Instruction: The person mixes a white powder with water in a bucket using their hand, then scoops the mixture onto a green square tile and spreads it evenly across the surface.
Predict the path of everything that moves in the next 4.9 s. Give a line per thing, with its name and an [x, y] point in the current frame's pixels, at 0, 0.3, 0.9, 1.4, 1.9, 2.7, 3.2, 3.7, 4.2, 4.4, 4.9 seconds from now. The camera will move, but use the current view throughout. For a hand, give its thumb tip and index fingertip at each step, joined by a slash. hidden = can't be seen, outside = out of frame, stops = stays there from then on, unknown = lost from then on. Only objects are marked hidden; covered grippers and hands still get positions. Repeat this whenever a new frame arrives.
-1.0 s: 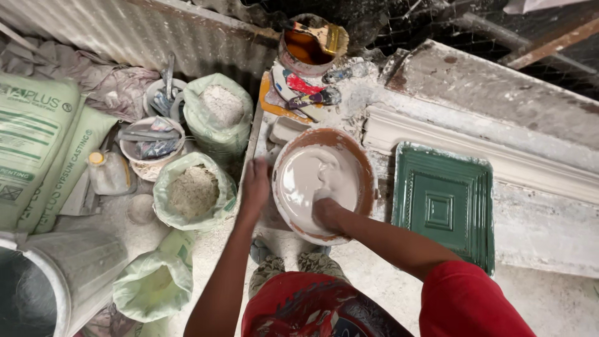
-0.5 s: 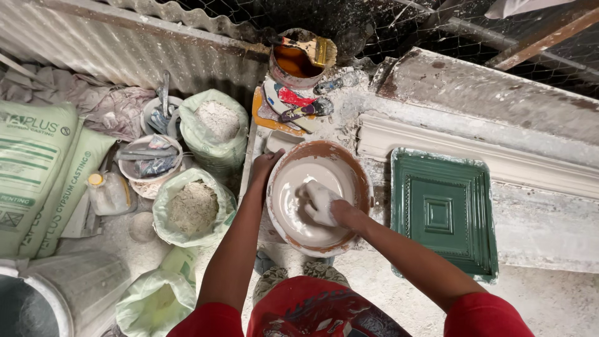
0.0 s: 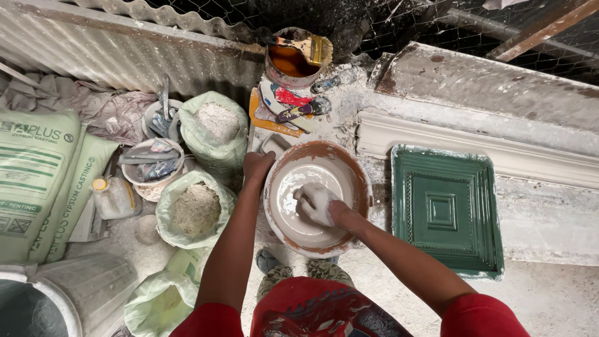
small rectangular plastic scoop: [275, 146] [269, 148] [243, 172] [230, 164] [299, 180] [284, 177] [276, 175] [322, 166] [395, 175] [395, 169] [391, 166]
left hand: [275, 149]/[272, 160] [266, 144]/[259, 144] [235, 161]/[231, 158] [212, 170]/[209, 157] [299, 194]/[286, 168] [280, 188]/[269, 193] [269, 189]/[265, 177] [313, 189]/[303, 166] [386, 186]/[377, 169] [386, 178]/[379, 162] [384, 169]/[378, 157]
right hand: [303, 201]/[300, 196] [296, 192]/[308, 200] [311, 177]/[320, 187] [308, 183]/[314, 182] [383, 194]/[390, 200] [438, 207]/[443, 212] [443, 204]/[449, 208] [448, 216]/[452, 220] [454, 230]/[458, 235] stops

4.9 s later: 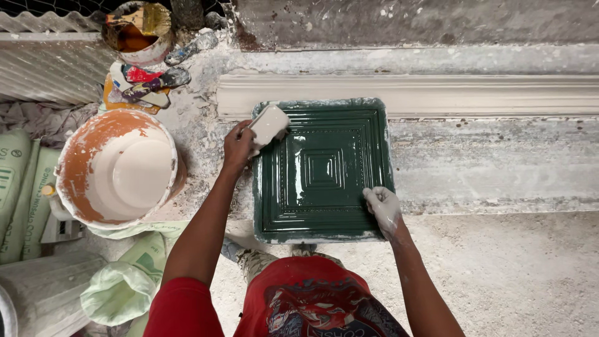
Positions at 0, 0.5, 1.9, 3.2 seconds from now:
small rectangular plastic scoop: [268, 125] [288, 118] [356, 171] [274, 149]
left hand: [252, 130]/[253, 119] [275, 118]/[272, 107] [351, 184]/[351, 165] [276, 175]/[274, 155]
right hand: [366, 190]/[369, 197] [372, 189]/[375, 194] [382, 217]/[383, 207] [332, 181]/[328, 178]

